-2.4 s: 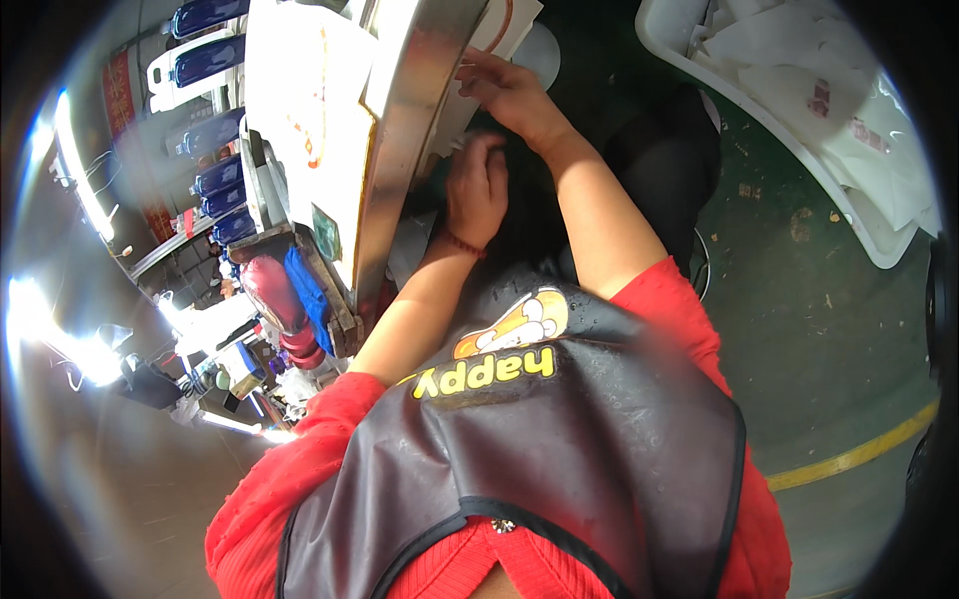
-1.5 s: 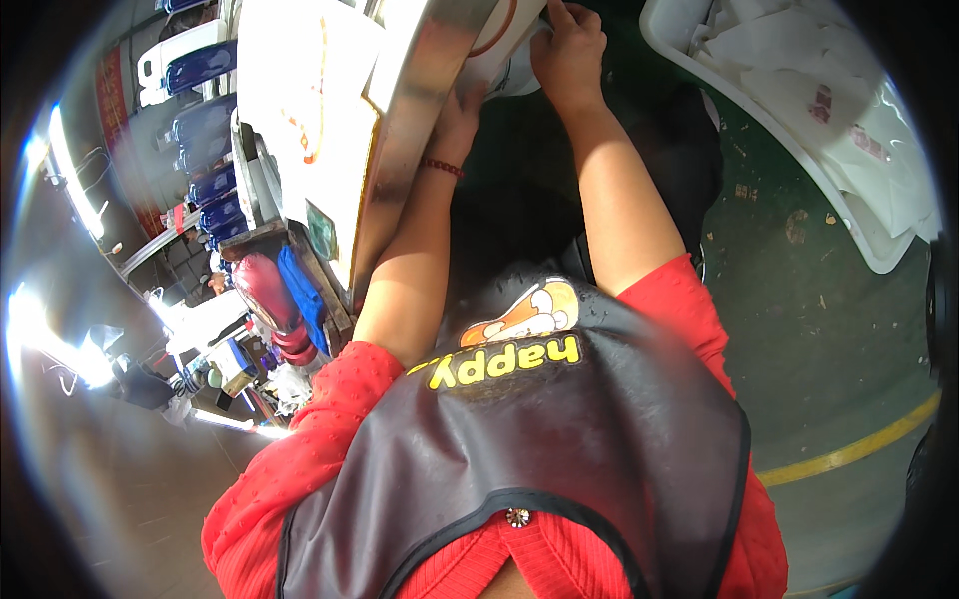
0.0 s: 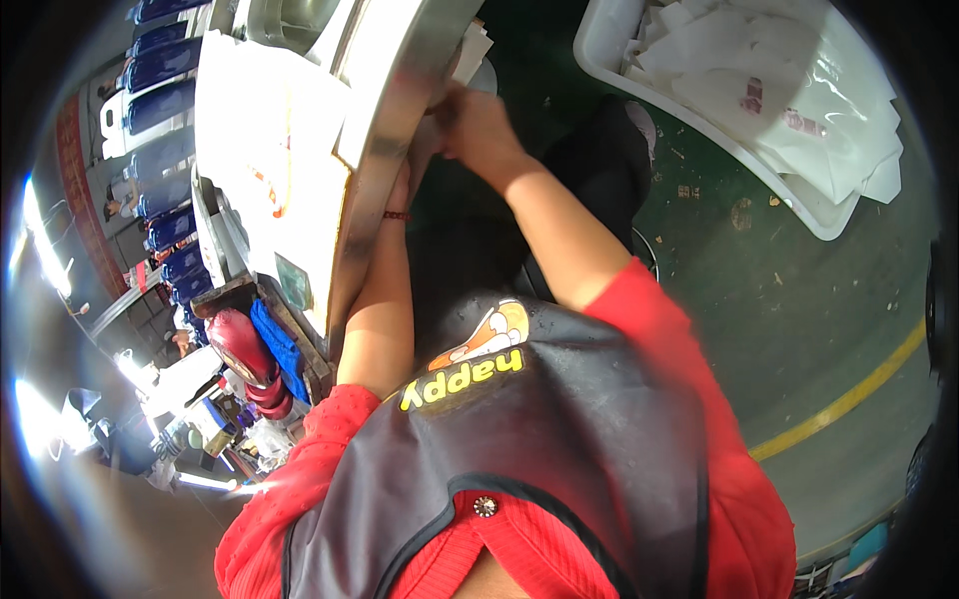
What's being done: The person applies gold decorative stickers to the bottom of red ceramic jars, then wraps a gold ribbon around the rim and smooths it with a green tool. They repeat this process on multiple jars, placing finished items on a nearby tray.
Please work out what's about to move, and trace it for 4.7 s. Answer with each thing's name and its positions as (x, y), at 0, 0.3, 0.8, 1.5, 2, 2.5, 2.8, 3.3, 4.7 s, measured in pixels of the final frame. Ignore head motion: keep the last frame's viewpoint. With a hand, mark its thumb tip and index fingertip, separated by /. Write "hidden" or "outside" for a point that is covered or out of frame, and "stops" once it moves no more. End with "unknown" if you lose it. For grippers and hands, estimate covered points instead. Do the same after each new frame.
white decal sheet with gold rings: (468, 60) (560, 153) (709, 273) hidden hidden outside outside outside outside
green scraper tool: (294, 282) (294, 282) (294, 282) (294, 282) (294, 282) (294, 282) (294, 282) (294, 282) (228, 359)
left hand: (393, 119)/(381, 111) (405, 115)/(393, 109) (493, 159)/(478, 140) (609, 570)/outside (281, 401)/(209, 384) (261, 424)/(235, 405) (231, 419)/(222, 394) (248, 363)/(233, 354) (251, 386)/(235, 341)
right hand: (433, 110)/(429, 96) (656, 158)/(644, 149) (864, 379)/(865, 351) unknown

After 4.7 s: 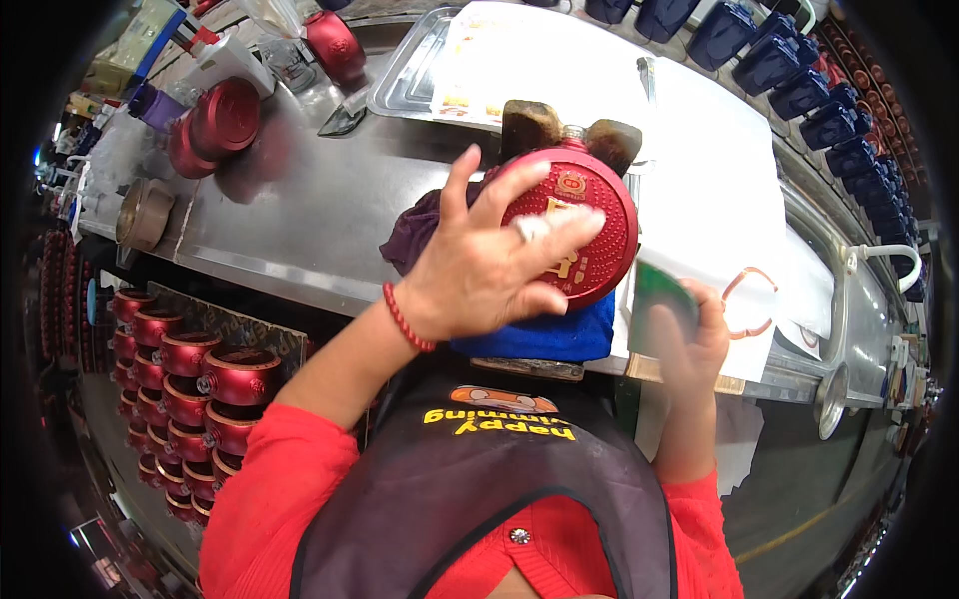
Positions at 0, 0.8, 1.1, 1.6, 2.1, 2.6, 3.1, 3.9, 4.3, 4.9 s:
green scraper tool: (662, 304) (726, 302) (740, 302) hidden hidden hidden (739, 309) (686, 247) (643, 173) (641, 177)
gold ring-shaped decal strip: (748, 302) (748, 302) (723, 303) (768, 264) (789, 268) (757, 330) (664, 291) (594, 237) (572, 165) (569, 162)
left hand: (576, 308)/(589, 223) (556, 339)/(567, 302) (572, 348)/(597, 333) (441, 274)/(450, 236) (480, 240)/(493, 210) (786, 268)/(786, 234) (634, 271)/(646, 291) (564, 232)/(552, 232) (544, 153)/(521, 154) (541, 154)/(524, 153)
right hand: (650, 307)/(663, 283) (758, 339)/(748, 310) (719, 307)/(716, 300) (789, 232)/(793, 235) (812, 235)/(815, 241) (810, 247)/(823, 261) (720, 281)/(713, 296) (625, 237)/(639, 237) (607, 172)/(623, 184) (598, 212)/(596, 172)

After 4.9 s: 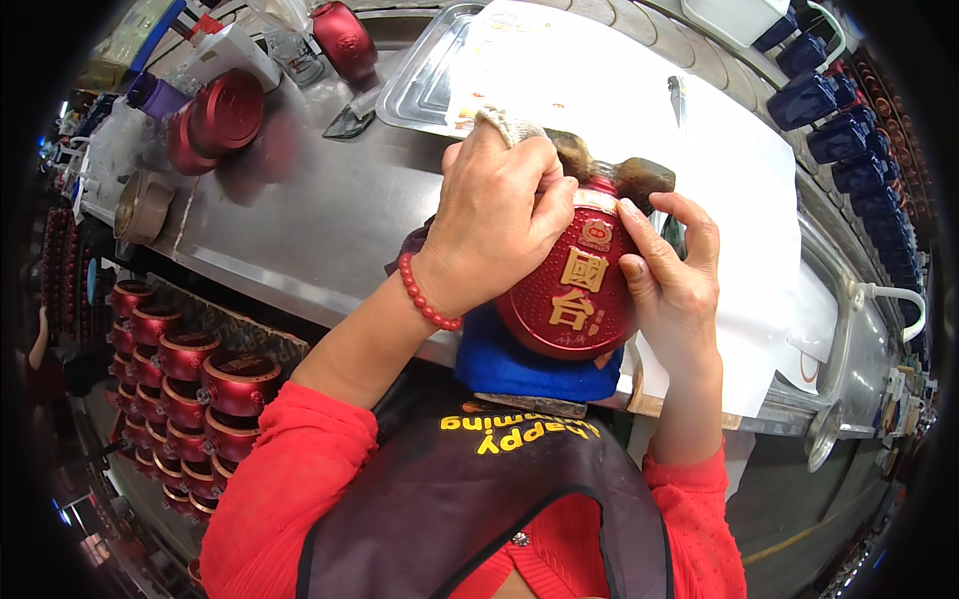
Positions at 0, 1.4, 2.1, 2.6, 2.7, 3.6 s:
gold ring-shaped decal strip: (595, 199) (591, 197) (554, 207) (581, 200) (582, 200) (542, 214)
left hand: (565, 188)/(547, 186) (568, 189)/(544, 187) (512, 229)/(491, 247) (565, 190)/(536, 187) (561, 187)/(536, 190) (509, 258)/(520, 198)

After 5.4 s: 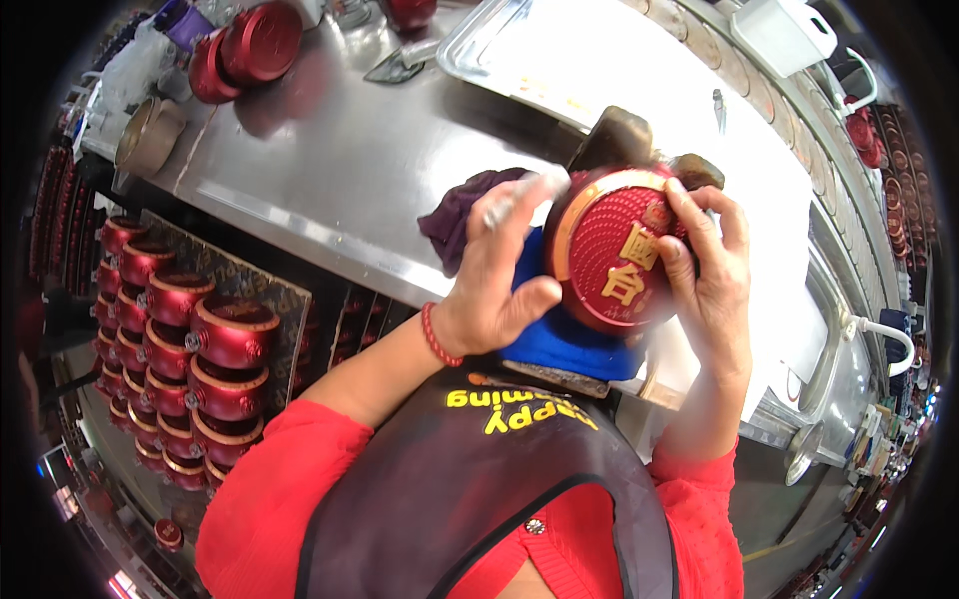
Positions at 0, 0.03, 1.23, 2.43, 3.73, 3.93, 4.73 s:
green scraper tool: (710, 226) (713, 224) (723, 267) (698, 311) (686, 323) (685, 331) (671, 332)
gold ring-shaped decal strip: (602, 186) (609, 184) (684, 221) (685, 261) (677, 285) (677, 290) (672, 248)
left hand: (569, 291)/(556, 173) (575, 301)/(568, 182) (662, 253)/(680, 201) (662, 268)/(689, 206) (669, 309)/(716, 256) (663, 291)/(701, 247) (653, 342)/(678, 298)
right hand: (663, 234)/(674, 188) (665, 236)/(676, 187) (691, 274)/(689, 235) (680, 292)/(685, 291) (662, 314)/(665, 314) (660, 327)/(663, 323) (630, 362)/(640, 350)

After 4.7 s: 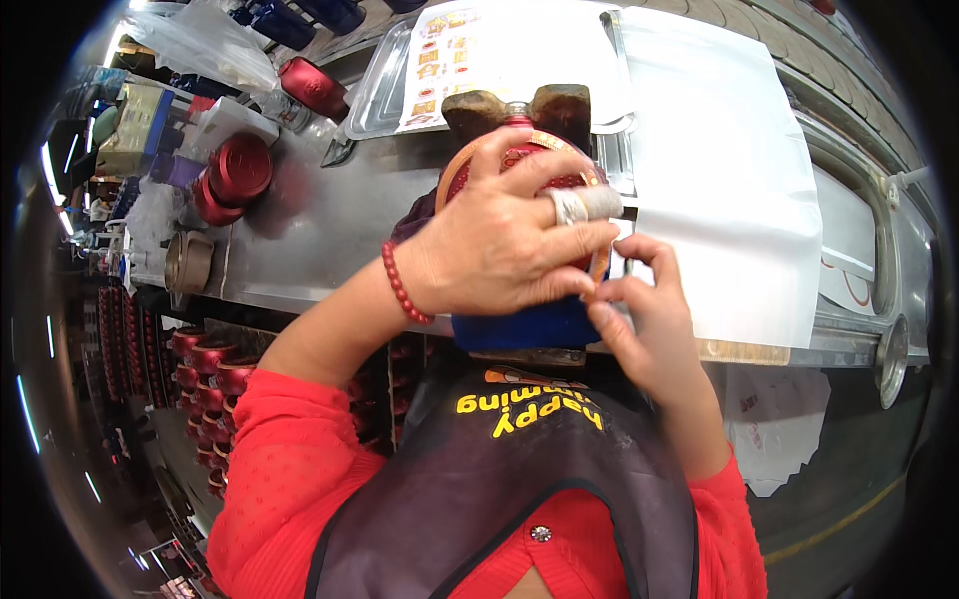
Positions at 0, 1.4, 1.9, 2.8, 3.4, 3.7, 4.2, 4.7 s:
green scraper tool: (631, 273) (650, 226) hidden hidden hidden (644, 242) (629, 282) (624, 299)
gold ring-shaped decal strip: (577, 187) (523, 213) (584, 242) (588, 240) (557, 216) (521, 213) stops
left hand: (588, 288)/(604, 233) (545, 299)/(535, 284) (593, 253)/(591, 178) (584, 253)/(599, 196) (587, 286)/(593, 239) (567, 299)/(560, 269) (516, 301)/(519, 289) (463, 286)/(463, 273)
right hand: (597, 320)/(600, 304) (636, 256)/(594, 200) (634, 258)/(621, 197) (642, 268)/(637, 206) (642, 265)/(632, 205) (629, 269)/(592, 212) (623, 305)/(577, 250) (614, 319)/(568, 264)

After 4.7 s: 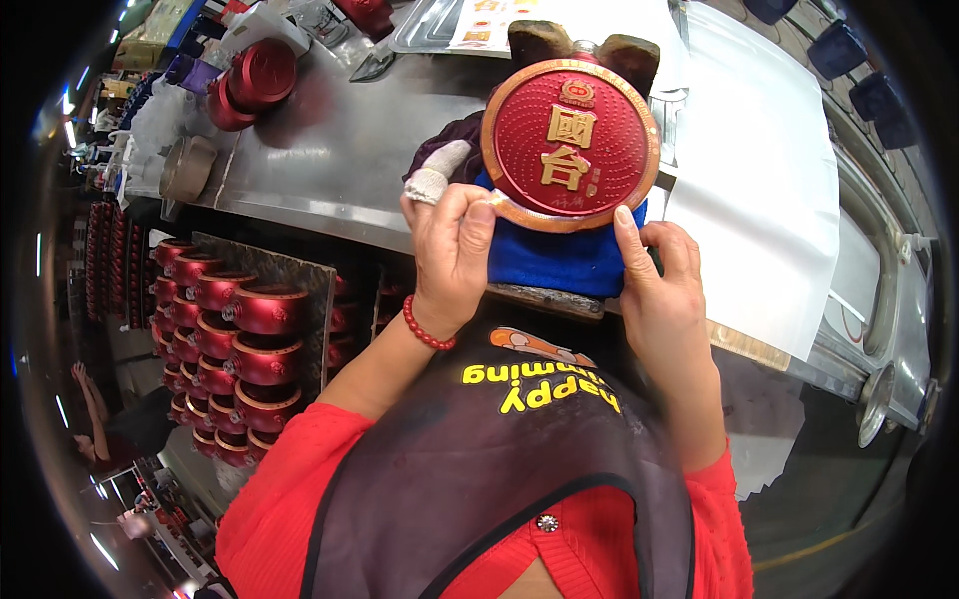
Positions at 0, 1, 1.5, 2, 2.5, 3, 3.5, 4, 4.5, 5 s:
green scraper tool: (653, 261) hidden hidden hidden hidden (656, 244) (662, 225) (655, 227) hidden hidden
gold ring-shaped decal strip: (569, 147) (582, 144) stops
left hand: (494, 209)/(491, 200) (523, 195)/(499, 183) (553, 204)/(489, 147) (550, 200)/(490, 140) (565, 218)/(486, 134) (557, 217)/(486, 134) (552, 218)/(484, 132) (565, 227)/(484, 129) (554, 214)/(491, 129) (555, 266)/(499, 159)
right hand: (636, 281)/(607, 209) (637, 273)/(607, 215) (646, 283)/(610, 216) (648, 284)/(611, 216) (633, 288)/(594, 229) (618, 242)/(666, 175) (614, 212)/(666, 152) (592, 221)/(663, 151) (595, 223)/(666, 151) (600, 223)/(669, 152)

